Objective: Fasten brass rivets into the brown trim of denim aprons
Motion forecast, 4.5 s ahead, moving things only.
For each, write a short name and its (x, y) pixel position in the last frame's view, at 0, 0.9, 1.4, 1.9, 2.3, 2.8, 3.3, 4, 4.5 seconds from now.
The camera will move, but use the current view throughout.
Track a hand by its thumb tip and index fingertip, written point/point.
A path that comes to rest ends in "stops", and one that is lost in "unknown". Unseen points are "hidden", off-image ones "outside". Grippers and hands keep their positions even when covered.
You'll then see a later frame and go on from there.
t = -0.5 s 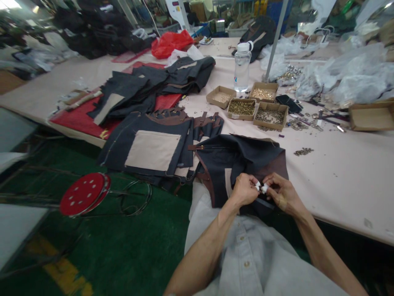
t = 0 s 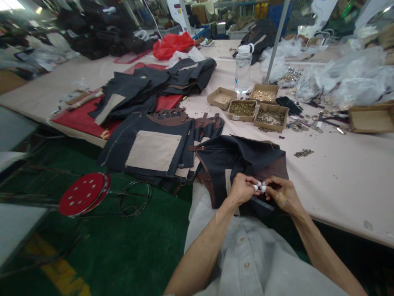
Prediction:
left hand: (257, 191)/(261, 186) (254, 187)/(256, 183) (252, 185)/(252, 182) (251, 184)/(251, 182) (253, 189)/(257, 182) (250, 190)/(251, 182) (251, 186)/(249, 180) (248, 185)/(248, 180) (244, 181)/(245, 177)
right hand: (264, 188)/(265, 187) (263, 192)/(260, 187) (261, 192)/(258, 188) (264, 191)/(262, 188) (264, 193)/(262, 190) (263, 190)/(261, 190) (264, 187)/(261, 188) (261, 187)/(260, 187) (314, 151)/(314, 150)

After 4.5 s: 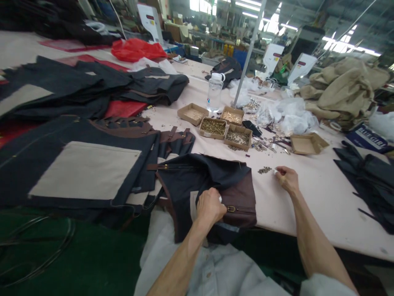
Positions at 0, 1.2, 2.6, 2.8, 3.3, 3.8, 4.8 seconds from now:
dark denim apron with brown trim: (208, 186) (212, 193) (212, 190) (211, 190) (211, 189) (210, 191) (209, 207)
left hand: (218, 206)/(219, 202) (221, 214)/(223, 206) (220, 217)/(223, 208) (220, 217)/(222, 207) (218, 215)/(222, 206) (215, 219)/(214, 208) (166, 131)/(161, 123)
right hand: (276, 172)/(275, 170) (275, 175)/(278, 175) (233, 213)/(231, 214) (234, 212)/(231, 213) (231, 211)/(231, 208) (232, 210)/(233, 208) (247, 183)/(253, 192)

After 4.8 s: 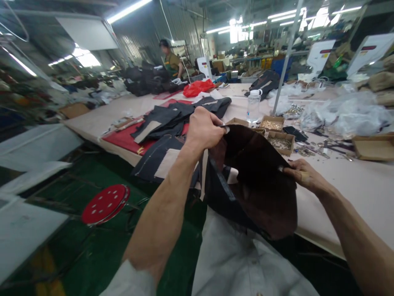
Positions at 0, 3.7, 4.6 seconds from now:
dark denim apron with brown trim: (249, 181) (266, 190) (259, 211)
left hand: (224, 130)/(221, 126) (247, 211)/(245, 210) (244, 207)/(242, 212)
right hand: (282, 170)/(290, 180) (294, 153)/(293, 152) (289, 217)/(273, 209)

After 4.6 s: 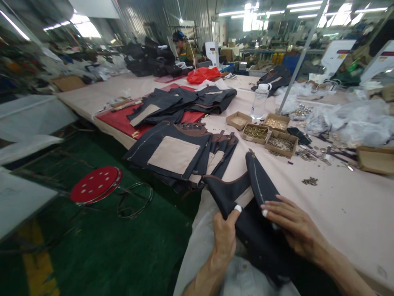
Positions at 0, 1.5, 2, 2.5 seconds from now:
dark denim apron with brown trim: (252, 214) (247, 207) (264, 190) (261, 184)
left hand: (237, 208)/(235, 212) (220, 205)/(215, 201) (244, 189)/(232, 187) (253, 184)/(249, 180)
right hand: (284, 223)/(269, 214) (293, 207)/(277, 196) (308, 186)/(304, 181) (292, 200)/(291, 183)

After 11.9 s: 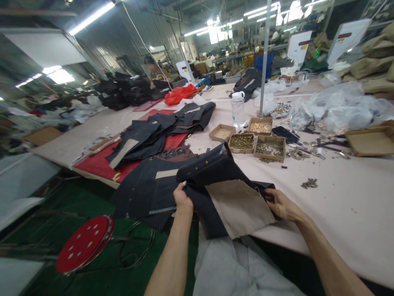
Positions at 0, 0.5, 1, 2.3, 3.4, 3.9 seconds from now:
dark denim apron with beige pocket: (225, 196) (230, 202) (218, 202) (225, 204) (217, 201) hidden
left hand: (187, 182)/(189, 179) (188, 183)/(179, 180) (252, 211)/(262, 202) (255, 204)/(256, 199) (263, 205)/(259, 197) unknown

